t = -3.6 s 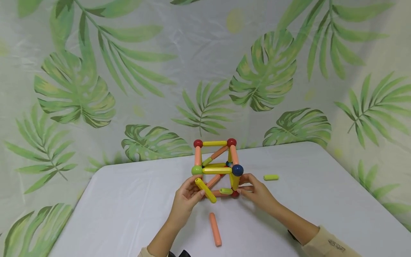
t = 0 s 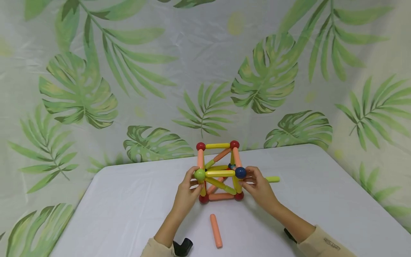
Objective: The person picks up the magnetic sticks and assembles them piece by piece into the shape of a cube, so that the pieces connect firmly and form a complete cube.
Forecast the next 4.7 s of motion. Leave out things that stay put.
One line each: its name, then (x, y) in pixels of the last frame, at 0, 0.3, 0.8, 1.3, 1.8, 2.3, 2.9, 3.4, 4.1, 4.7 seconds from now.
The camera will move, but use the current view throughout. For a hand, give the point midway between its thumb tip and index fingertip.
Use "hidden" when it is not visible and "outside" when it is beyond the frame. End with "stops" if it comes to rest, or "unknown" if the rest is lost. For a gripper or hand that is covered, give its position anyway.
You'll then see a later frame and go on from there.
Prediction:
long pink magnetic stick: (216, 231) (216, 231) (216, 231) (205, 220) (199, 209) (195, 177) (214, 153) stops
short green magnetic stick: (272, 179) (272, 179) (272, 179) (267, 165) (237, 160) (236, 163) (234, 165) stops
left hand: (204, 176) (206, 180) (224, 231) (211, 218) (206, 204) (198, 171) (209, 149) (211, 145) (208, 147) (210, 148)
right hand: (244, 177) (250, 177) (272, 179) (268, 167) (241, 162) (238, 165) stops

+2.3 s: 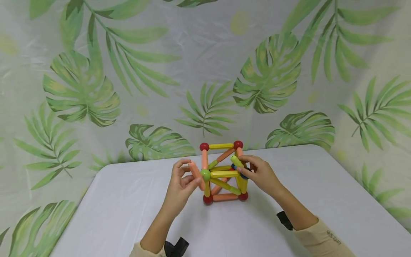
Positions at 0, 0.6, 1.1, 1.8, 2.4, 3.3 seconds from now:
long pink magnetic stick: (197, 176) (216, 153) (217, 150) (216, 152) (217, 152) hidden
left hand: (200, 170) (211, 148) (213, 144) (210, 146) (212, 148) unknown

